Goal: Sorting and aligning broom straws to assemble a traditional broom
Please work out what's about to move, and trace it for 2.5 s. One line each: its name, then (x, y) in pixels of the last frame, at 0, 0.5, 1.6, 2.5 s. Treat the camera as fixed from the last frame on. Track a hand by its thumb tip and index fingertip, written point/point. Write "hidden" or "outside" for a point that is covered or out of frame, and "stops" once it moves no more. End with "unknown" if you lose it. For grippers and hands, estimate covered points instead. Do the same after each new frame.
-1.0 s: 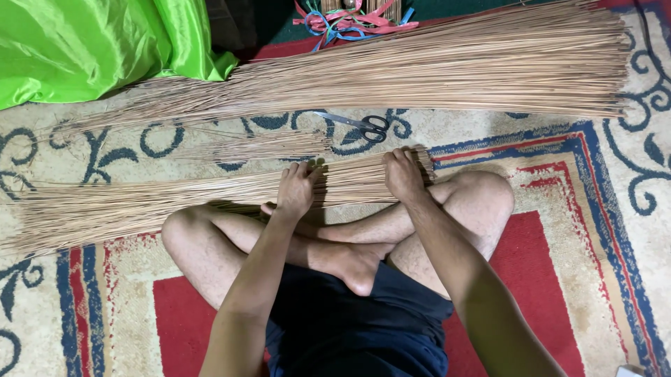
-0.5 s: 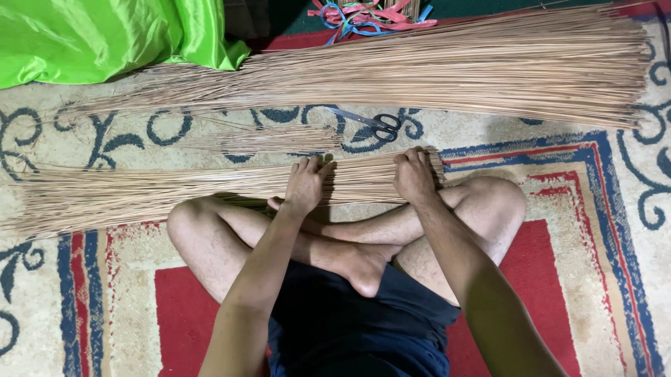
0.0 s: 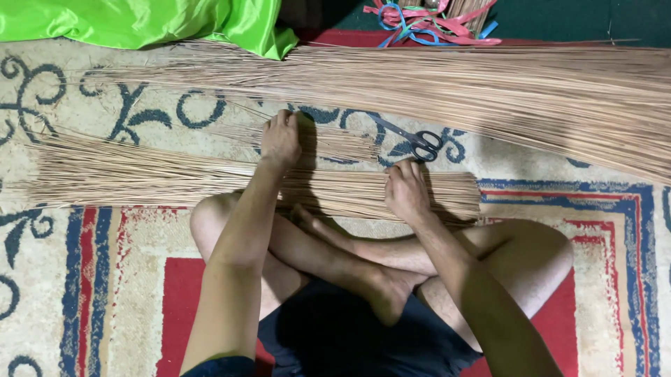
single thin broom straw: hidden hidden (336, 112) (379, 155)
left hand: (295, 141)/(295, 122) (288, 133)/(281, 123) (310, 115)/(312, 112) (362, 171)/(371, 163)
right hand: (390, 184)/(388, 175) (362, 147)/(361, 139) (355, 125)/(353, 108) (385, 166)/(384, 158)

